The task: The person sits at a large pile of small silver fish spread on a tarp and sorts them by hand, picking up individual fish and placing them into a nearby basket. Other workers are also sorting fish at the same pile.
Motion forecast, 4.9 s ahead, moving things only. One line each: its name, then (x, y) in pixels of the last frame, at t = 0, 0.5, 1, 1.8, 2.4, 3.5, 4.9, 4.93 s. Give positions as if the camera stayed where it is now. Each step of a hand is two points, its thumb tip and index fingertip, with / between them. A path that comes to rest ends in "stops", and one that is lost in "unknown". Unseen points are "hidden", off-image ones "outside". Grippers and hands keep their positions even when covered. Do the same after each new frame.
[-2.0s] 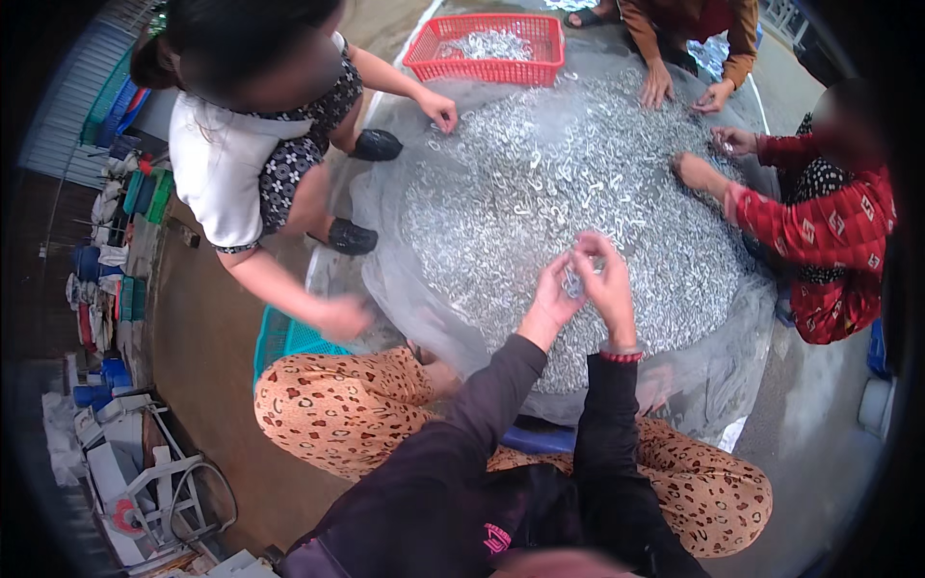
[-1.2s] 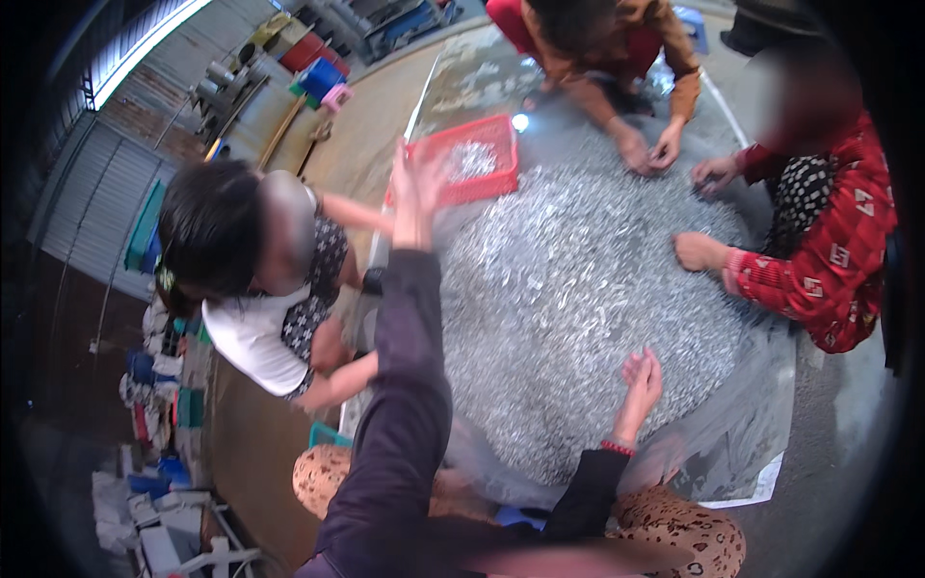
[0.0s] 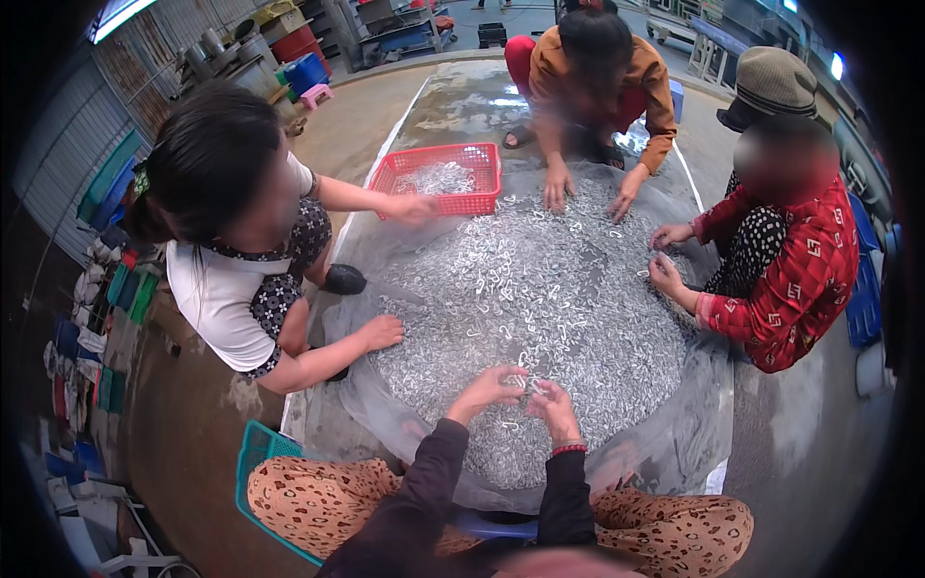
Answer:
handful of small silver fish: (532, 386) (525, 373) (533, 385) (554, 393) (535, 390) (527, 389) hidden hidden
left hand: (521, 387)/(526, 379) (502, 375)/(504, 359) (524, 374)/(526, 367) (528, 385)/(527, 383) (510, 383)/(514, 376) (507, 389)/(516, 388) (511, 428)/(501, 421) (510, 424)/(500, 418)
right hand: (535, 392)/(536, 380) (540, 381)/(540, 367) (542, 378)/(545, 371) (556, 374)/(553, 377) (533, 383)/(530, 387) (535, 390)/(529, 389) (550, 375)/(548, 373) (544, 376)/(545, 373)

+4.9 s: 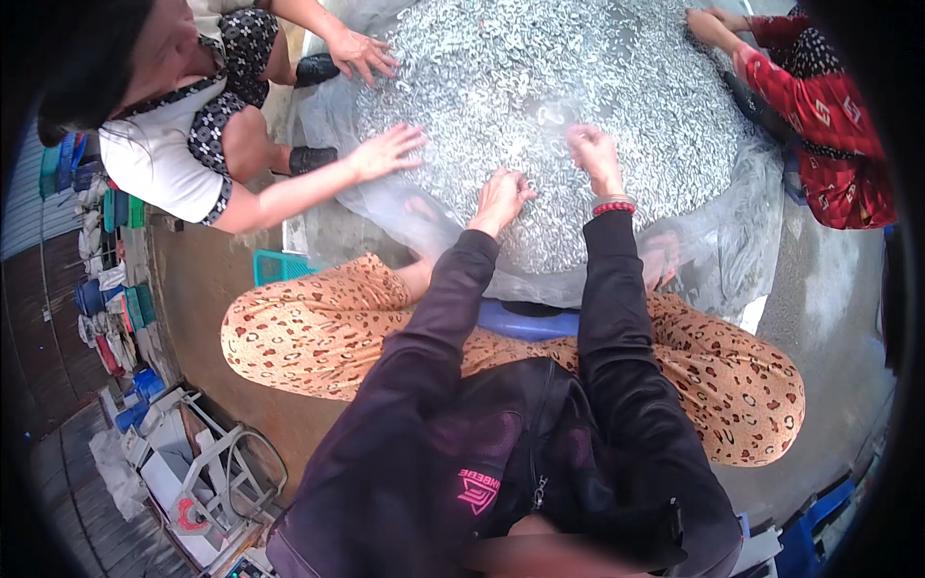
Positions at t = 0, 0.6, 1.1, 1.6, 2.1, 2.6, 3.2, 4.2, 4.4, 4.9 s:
handful of small silver fish: hidden hidden (617, 120) hidden hidden hidden (609, 139) (553, 121) (555, 119) (560, 125)
left hand: (532, 191)/(520, 185) (468, 123)/(481, 134) (534, 153)/(514, 148) (493, 128)/(502, 119) (528, 170)/(514, 167) (488, 125)/(487, 128) (512, 148)/(510, 143) (546, 113)/(540, 114) (552, 117)/(544, 119) (561, 125)/(551, 120)
right hand: (571, 134)/(572, 132) (557, 138)/(562, 148) (615, 121)/(606, 110) (650, 133)/(646, 107) (570, 123)/(569, 120) (545, 138)/(556, 144) (612, 121)/(600, 112) (563, 115)/(553, 114) (568, 115)/(562, 115) (572, 110)/(571, 108)

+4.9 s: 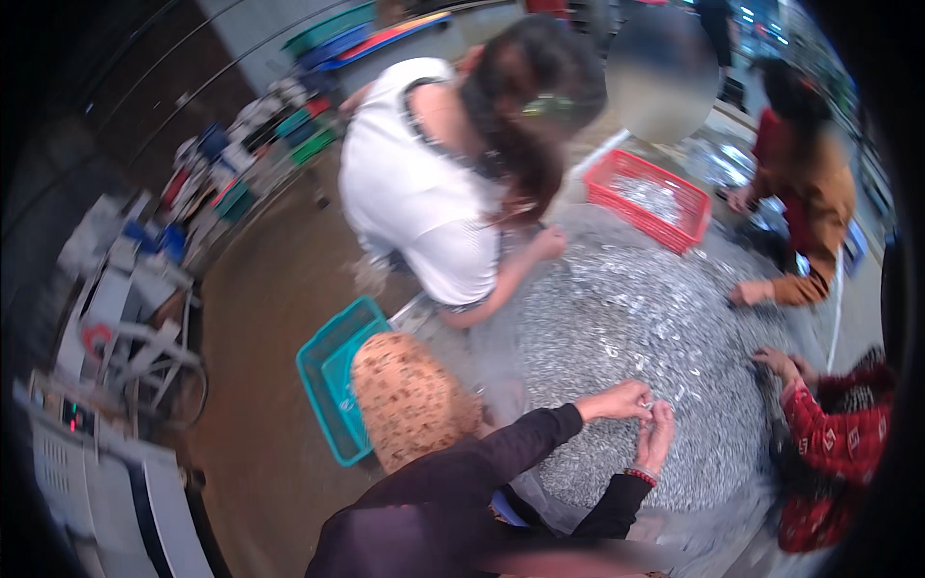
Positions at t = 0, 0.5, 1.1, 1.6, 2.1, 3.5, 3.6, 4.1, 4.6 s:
handful of small silver fish: (646, 409) (651, 385) (651, 387) (651, 390) (647, 395) (668, 422) (676, 427) (669, 433) (649, 443)
left hand: (648, 409)/(643, 402) (636, 369)/(633, 363) (650, 374)/(647, 371) (650, 372)/(648, 369) (641, 384)/(634, 393) (635, 364)/(640, 358) (635, 363)/(639, 355) (623, 340)/(630, 350) (650, 389)/(650, 385)
right hand: (660, 403)/(660, 402) (656, 375)/(658, 367) (667, 375)/(675, 365) (663, 383)/(662, 377) (653, 394)/(649, 395) (689, 405)/(681, 411) (700, 411)/(690, 416) (686, 431)/(685, 414) (653, 436)/(660, 419)

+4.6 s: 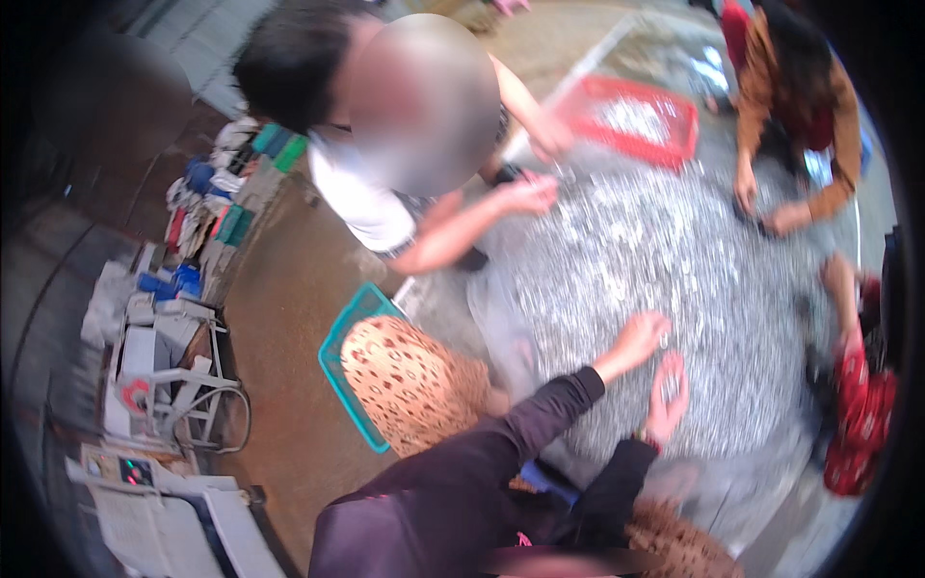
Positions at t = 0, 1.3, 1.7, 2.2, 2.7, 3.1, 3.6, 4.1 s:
handful of small silver fish: (671, 386) (697, 401) (696, 396) (661, 365) (658, 359) (658, 344) (661, 350) (685, 370)
left hand: (664, 327)/(664, 322) (645, 331)/(650, 316) (659, 354)/(664, 351) (653, 326)/(654, 317) (655, 334)/(660, 323) (651, 315)/(655, 298) (640, 287)/(645, 278) (650, 311)/(650, 290)
right hand: (674, 378)/(680, 358) (718, 385)/(715, 377) (716, 382)/(713, 370) (673, 343)/(671, 334) (669, 337)/(667, 333) (660, 339)/(670, 319) (674, 333)/(671, 316) (696, 352)/(689, 356)

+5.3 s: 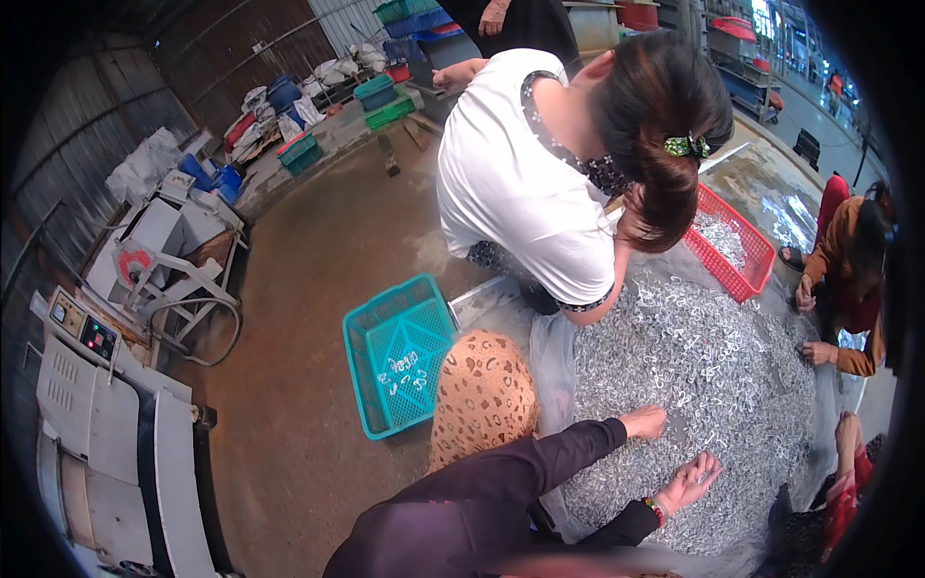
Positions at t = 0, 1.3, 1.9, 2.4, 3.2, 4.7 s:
handful of small silver fish: (698, 474) (703, 496) (695, 497) (658, 456) (673, 459) (688, 449)
small curled silver fish: hidden hidden hidden (656, 423) (657, 434) (683, 425)
left hand: (652, 436)/(655, 433) (634, 421)/(634, 425) (621, 414)/(617, 401) (656, 412)/(661, 404) (656, 434)/(653, 421) (679, 423)/(680, 417)
right hand: (720, 468)/(715, 467) (717, 499)/(721, 481) (714, 493)/(714, 485) (676, 435)/(666, 429) (664, 449)/(666, 445) (689, 430)/(692, 428)

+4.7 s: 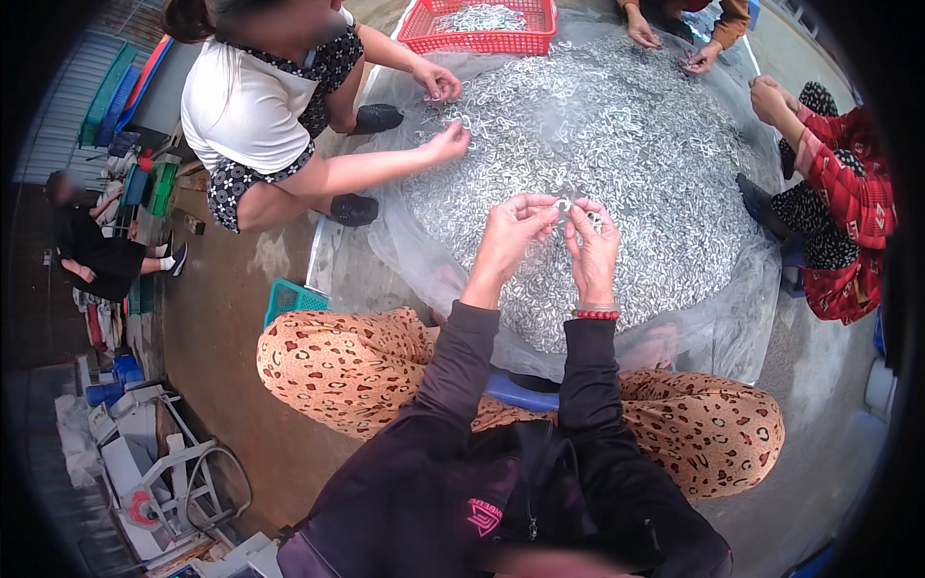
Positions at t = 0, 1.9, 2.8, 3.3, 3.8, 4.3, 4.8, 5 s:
handful of small silver fish: (593, 224) (599, 229) (614, 223) hidden hidden hidden hidden (576, 229)
small curled silver fish: (564, 208) (568, 227) (584, 225) (547, 232) (545, 234) (550, 230) (555, 210) (557, 203)
left hand: (554, 212)/(554, 203) (553, 234)/(550, 232) (562, 226)/(554, 223) (537, 232)/(537, 229) (539, 235)/(539, 232) (541, 229)/(543, 220) (512, 205)/(505, 202) (523, 206)/(520, 186)
right hand: (576, 207)/(578, 202) (585, 215)/(596, 208) (599, 213)/(603, 209) (555, 233)/(554, 231) (561, 241)/(561, 237) (566, 233)/(566, 233) (583, 198)/(583, 194) (565, 206)/(563, 202)

